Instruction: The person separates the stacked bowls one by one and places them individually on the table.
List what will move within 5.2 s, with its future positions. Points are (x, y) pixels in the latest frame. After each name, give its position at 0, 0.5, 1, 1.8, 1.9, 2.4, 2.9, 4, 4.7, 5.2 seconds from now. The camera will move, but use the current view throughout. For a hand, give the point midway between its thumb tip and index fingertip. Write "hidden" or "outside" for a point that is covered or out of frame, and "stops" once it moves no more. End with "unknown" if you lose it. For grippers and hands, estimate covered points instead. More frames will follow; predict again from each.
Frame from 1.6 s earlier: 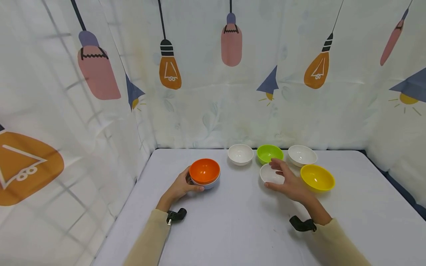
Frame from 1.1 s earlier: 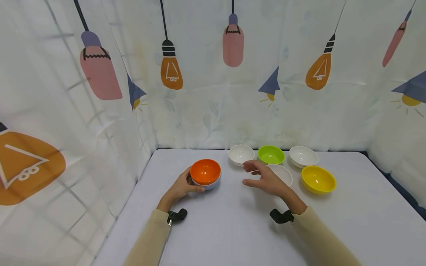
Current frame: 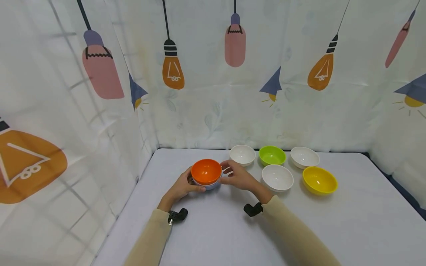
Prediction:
orange bowl: (206, 171) (206, 171) (206, 172) (206, 171) (206, 171) (206, 171) (207, 171) (213, 163) (219, 162) (225, 163)
right hand: (212, 174) (208, 173) (204, 172) (202, 172) (202, 172) (202, 172) (201, 172) (207, 165) (214, 163) (220, 163)

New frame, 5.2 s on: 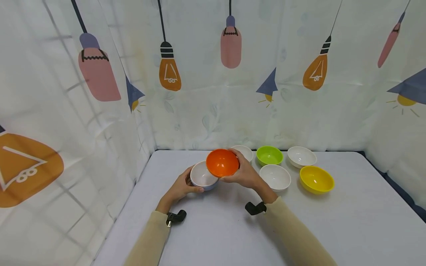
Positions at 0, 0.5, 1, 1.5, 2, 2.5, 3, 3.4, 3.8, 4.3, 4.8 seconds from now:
orange bowl: (222, 163) (229, 166) (235, 171) (238, 177) stops
right hand: (217, 164) (224, 166) (232, 173) (233, 178) (234, 181) (234, 180) (233, 179) (234, 178) (233, 178) stops

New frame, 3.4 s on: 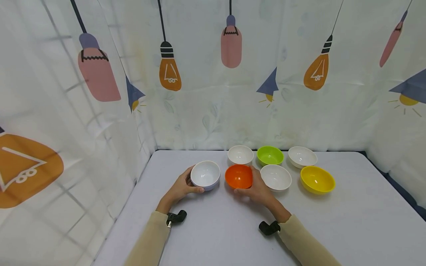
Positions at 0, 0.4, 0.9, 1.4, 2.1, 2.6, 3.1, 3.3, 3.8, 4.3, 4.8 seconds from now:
right hand: (234, 178) (234, 178) (234, 177) (231, 176) (216, 174) (208, 172) (205, 174) (204, 174) stops

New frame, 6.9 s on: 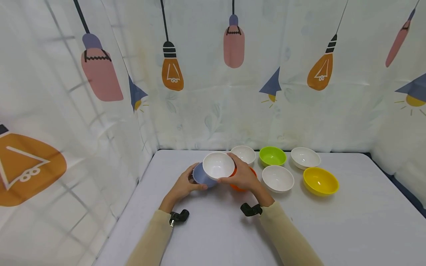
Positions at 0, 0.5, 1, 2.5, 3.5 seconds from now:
white bowl: (218, 167) (217, 169) (216, 171) (211, 179) (208, 178)
blue bowl: (204, 177) (202, 167) (209, 158) (211, 155) (211, 155)
left hand: (196, 176) (196, 169) (195, 163) (195, 159) (195, 159)
right hand: (216, 167) (214, 170) (212, 173) (206, 182) (205, 181)

